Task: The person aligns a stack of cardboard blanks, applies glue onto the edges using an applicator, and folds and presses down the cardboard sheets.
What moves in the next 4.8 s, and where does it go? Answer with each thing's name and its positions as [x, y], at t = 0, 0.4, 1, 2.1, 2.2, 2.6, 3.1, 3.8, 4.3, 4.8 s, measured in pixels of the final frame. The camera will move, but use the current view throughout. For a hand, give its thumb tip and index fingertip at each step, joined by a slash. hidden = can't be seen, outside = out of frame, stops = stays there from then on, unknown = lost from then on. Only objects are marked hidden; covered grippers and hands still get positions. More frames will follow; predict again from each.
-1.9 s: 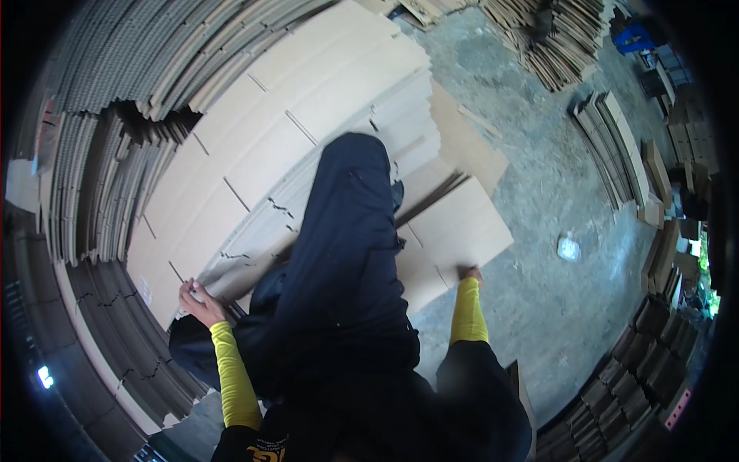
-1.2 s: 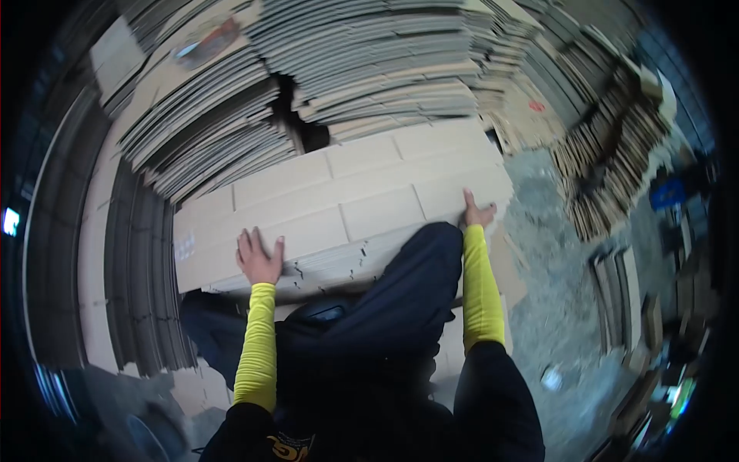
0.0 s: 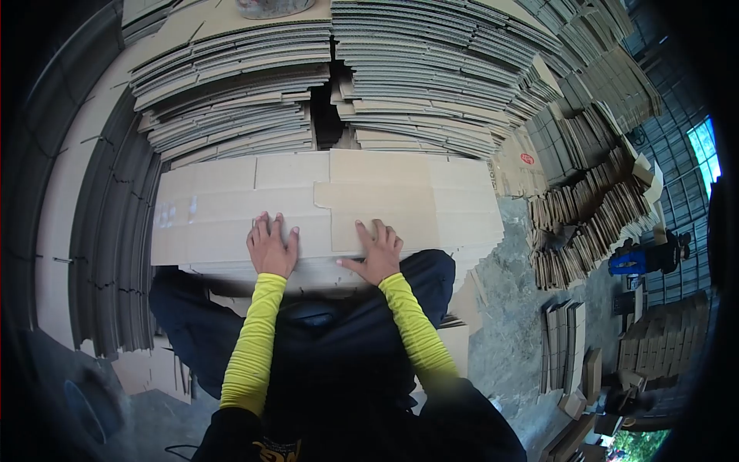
long slotted cardboard blank: [318, 206] [316, 209] [315, 215] [312, 207] [313, 206] [305, 207] [302, 207] hidden hidden [302, 204]
left hand: [299, 232]/[275, 213] [295, 223]/[272, 204] [296, 224]/[273, 202] [297, 225]/[273, 203] [297, 224]/[273, 203] [295, 224]/[276, 207] [309, 403]/[322, 346] outside/[212, 421] outside/[196, 411] [289, 211]/[267, 198]
right hand: [350, 253]/[361, 219] [325, 227]/[351, 204] [338, 244]/[352, 220] [332, 225]/[348, 203] stops

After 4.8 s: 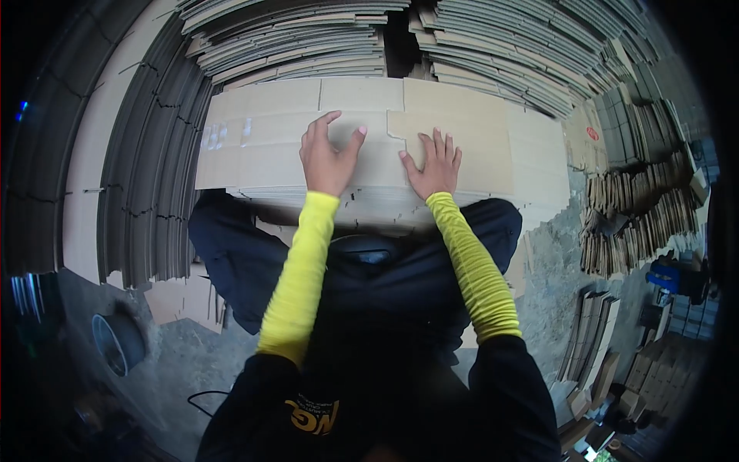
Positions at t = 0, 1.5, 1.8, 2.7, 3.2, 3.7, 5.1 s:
long slotted cardboard blank: [369, 132] [358, 130] [360, 129] [369, 132] [396, 130] [417, 131] [409, 133]
left hand: [363, 132]/[338, 116] [369, 147]/[333, 119] [365, 147]/[332, 121] [296, 183]/[235, 194] [344, 188]/[292, 169] [416, 180]/[402, 164] [407, 190]/[408, 169]
right hand: [403, 155]/[423, 134] [422, 147]/[441, 131] stops

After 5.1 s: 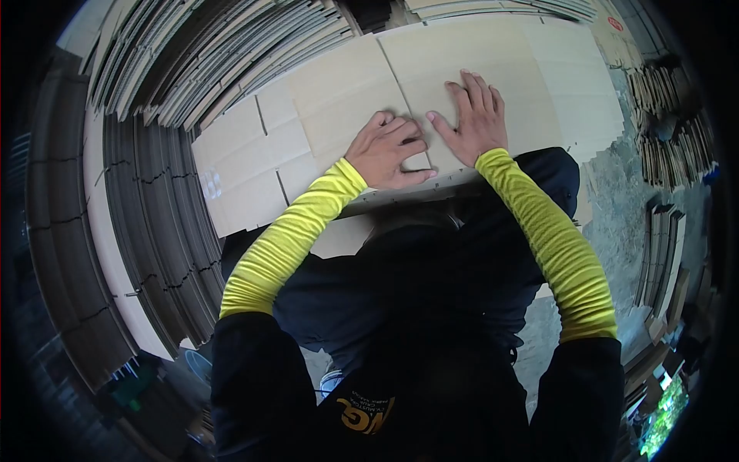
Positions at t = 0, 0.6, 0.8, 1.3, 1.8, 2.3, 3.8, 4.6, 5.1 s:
left hand: [427, 176]/[420, 150] [419, 185]/[418, 155] [409, 191]/[392, 131] [367, 176]/[331, 141] [366, 177]/[334, 142] [364, 175]/[332, 141] [402, 179]/[362, 121] [403, 183]/[361, 122] unknown
right hand: [434, 114]/[454, 81] [430, 113]/[449, 83] [428, 113]/[447, 82] [430, 180]/[417, 144] [459, 193]/[441, 165] [443, 175]/[423, 142] [439, 170]/[430, 109] unknown

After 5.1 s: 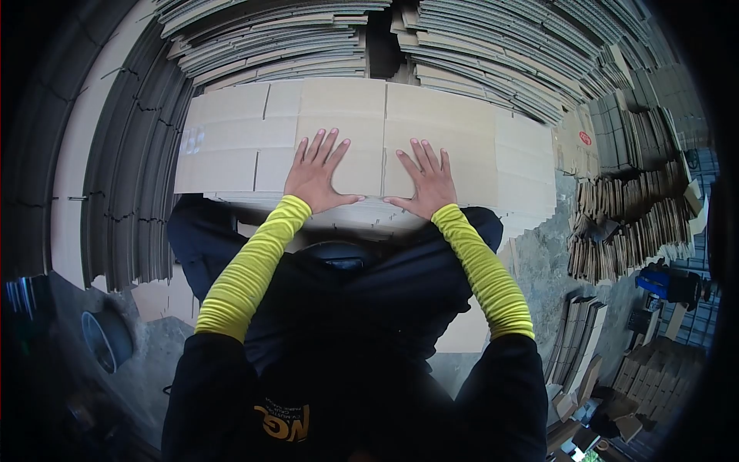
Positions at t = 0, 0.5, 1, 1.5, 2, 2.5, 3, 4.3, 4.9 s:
right hand: [387, 200]/[400, 150] [406, 176]/[428, 143] outside unknown

